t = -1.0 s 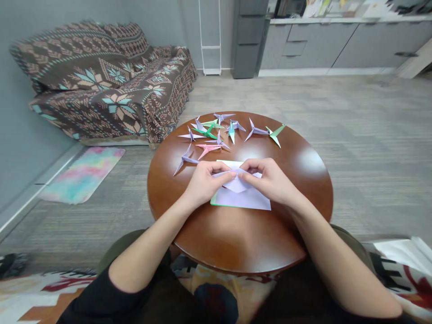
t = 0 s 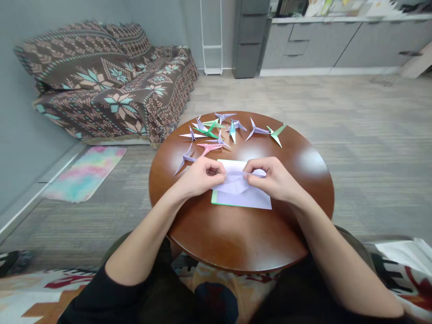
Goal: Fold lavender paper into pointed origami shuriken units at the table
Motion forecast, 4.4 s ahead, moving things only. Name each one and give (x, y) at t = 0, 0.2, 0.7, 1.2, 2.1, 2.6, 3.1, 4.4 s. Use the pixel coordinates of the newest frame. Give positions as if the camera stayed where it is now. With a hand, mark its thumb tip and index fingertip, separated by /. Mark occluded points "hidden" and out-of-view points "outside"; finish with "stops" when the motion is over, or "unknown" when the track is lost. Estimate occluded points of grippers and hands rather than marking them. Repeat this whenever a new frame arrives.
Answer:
folded lavender origami paper: (235, 182) (235, 168) (233, 157) (234, 156) (232, 160) (233, 161) (233, 163) (234, 174)
left hand: (224, 180)/(223, 184) (206, 162)/(207, 168) (238, 172)/(236, 155) (235, 171)/(233, 160) (236, 168)/(233, 167) (236, 166)/(231, 169) (237, 166)/(222, 167) (241, 170)/(237, 178)
right hand: (248, 179)/(249, 185) (251, 167)/(251, 174) (245, 158)/(244, 160) (238, 170)/(241, 162) (238, 169)/(242, 172) (235, 169)/(245, 175) (234, 169)/(252, 170) (237, 170)/(239, 172)

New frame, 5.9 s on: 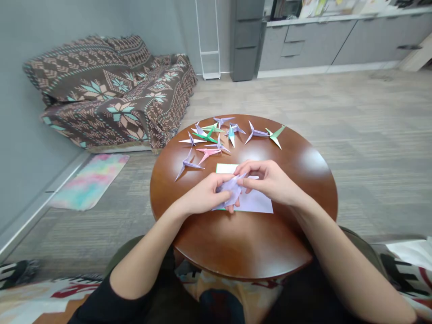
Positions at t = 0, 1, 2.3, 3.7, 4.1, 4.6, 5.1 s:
folded lavender origami paper: (231, 189) (231, 189) (235, 183) (233, 179) (229, 187) (231, 168) (228, 164)
left hand: (239, 199)/(246, 195) (246, 186)/(241, 195) (237, 171)/(231, 182) (230, 163)/(226, 173) (238, 169)/(238, 163) (231, 171)/(224, 158) (234, 167)/(228, 167)
right hand: (235, 183)/(239, 185) (238, 179)/(243, 182) (234, 177)/(242, 185) (234, 177)/(245, 186) (230, 187)/(241, 190) (241, 170)/(253, 161) (238, 170)/(240, 169)

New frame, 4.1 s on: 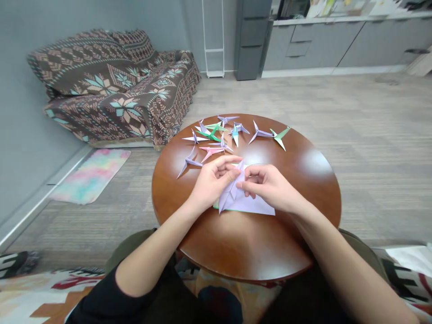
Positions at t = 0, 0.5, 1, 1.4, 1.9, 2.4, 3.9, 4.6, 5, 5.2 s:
folded lavender origami paper: (232, 186) (235, 167) (232, 163) (234, 165) (235, 166) (237, 168) (222, 154) (228, 164) (192, 144) (214, 156)
left hand: (243, 168)/(242, 162) (234, 170)/(227, 157) (238, 167)/(231, 166) (239, 169)/(232, 172) (242, 172)/(231, 174) (242, 172)/(229, 166) (230, 160)/(226, 166) (243, 173)/(236, 183) (207, 150)/(204, 161) (225, 164)/(223, 172)
right hand: (234, 186)/(244, 189) (245, 169)/(258, 161) (242, 169)/(244, 168) (243, 171)/(246, 169) (241, 170)/(248, 171) (240, 173)/(248, 162) (247, 173)/(259, 158) (242, 183)/(243, 187) (249, 176)/(248, 177) (246, 167)/(244, 170)

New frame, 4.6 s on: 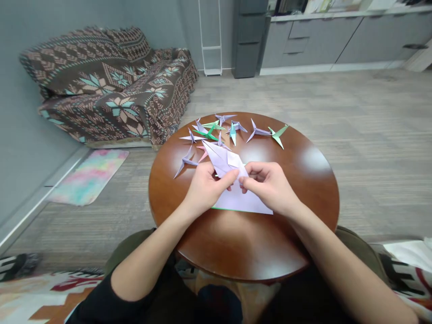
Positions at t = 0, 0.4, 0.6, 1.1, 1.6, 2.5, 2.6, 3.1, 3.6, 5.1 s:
folded lavender origami paper: (225, 163) (188, 143) (211, 156) (235, 161) (228, 189) (228, 194) (228, 197) (229, 200) (231, 201) (224, 204)
left hand: (240, 172)/(233, 183) (204, 149)/(201, 161) (222, 164)/(220, 172) (224, 162)/(217, 159) (237, 169)/(221, 166) (243, 179)/(237, 175) (244, 180)/(237, 176) (244, 181)/(237, 176) (243, 181)/(240, 178) (246, 190)/(243, 186)
right hand: (239, 182)/(240, 187) (247, 175)/(246, 177) (243, 166)/(241, 170) (249, 158)/(251, 154) (232, 176)/(239, 175) (236, 179)/(239, 179) (236, 180)/(239, 181) (236, 179)/(241, 181) (237, 178)/(242, 182) (237, 181)/(239, 180)

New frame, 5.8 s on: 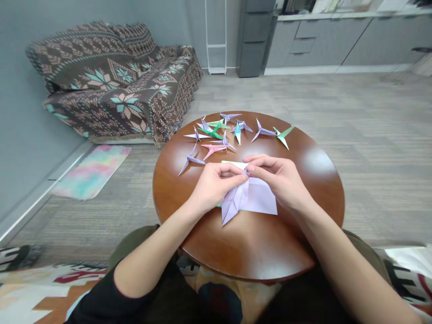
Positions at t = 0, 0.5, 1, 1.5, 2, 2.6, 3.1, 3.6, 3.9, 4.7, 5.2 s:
folded lavender origami paper: (236, 196) (237, 198) (238, 180) (240, 177) (244, 169) (243, 173) (242, 171) (242, 174) (242, 173) (241, 173) (238, 179)
left hand: (254, 179)/(249, 179) (255, 180)/(251, 180) (246, 168)/(237, 158) (246, 167)/(240, 165) (251, 168)/(244, 169) (246, 165)/(239, 174) (245, 166)/(237, 172) (244, 165)/(237, 173) (246, 167)/(241, 167) (245, 169)/(238, 173) (231, 169)/(228, 173)
right hand: (245, 169)/(247, 173) (244, 172)/(248, 176) (238, 171)/(245, 169) (238, 171)/(244, 177) (244, 163)/(250, 174) (238, 173)/(247, 178) (239, 171)/(244, 177) (242, 172)/(247, 181) (236, 175)/(248, 184) (241, 171)/(244, 179) (239, 175)/(245, 184)

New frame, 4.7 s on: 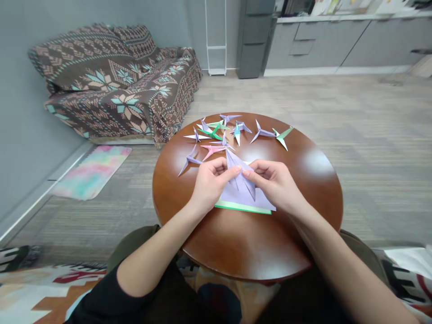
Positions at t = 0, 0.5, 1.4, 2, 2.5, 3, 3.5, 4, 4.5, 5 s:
folded lavender origami paper: (240, 174) (237, 180) (243, 186) (239, 183) (234, 177) (241, 179) (243, 172) (241, 191) (238, 190) (228, 194)
left hand: (244, 169)/(237, 173) (231, 170)/(227, 174) (243, 183)/(233, 186) (240, 176)/(233, 178) (228, 168)/(218, 173) (228, 177)/(224, 178) (226, 170)/(228, 173) (244, 174)/(235, 167) (241, 171)/(238, 167) (244, 174)/(239, 180)
right hand: (240, 172)/(243, 180) (238, 176)/(244, 184) (243, 184)/(242, 187) (245, 182)/(245, 186) (253, 178)/(250, 181) (242, 179)/(246, 183) (245, 171)/(248, 176) (238, 175)/(249, 173) (239, 172)/(245, 173) (238, 179)/(242, 182)

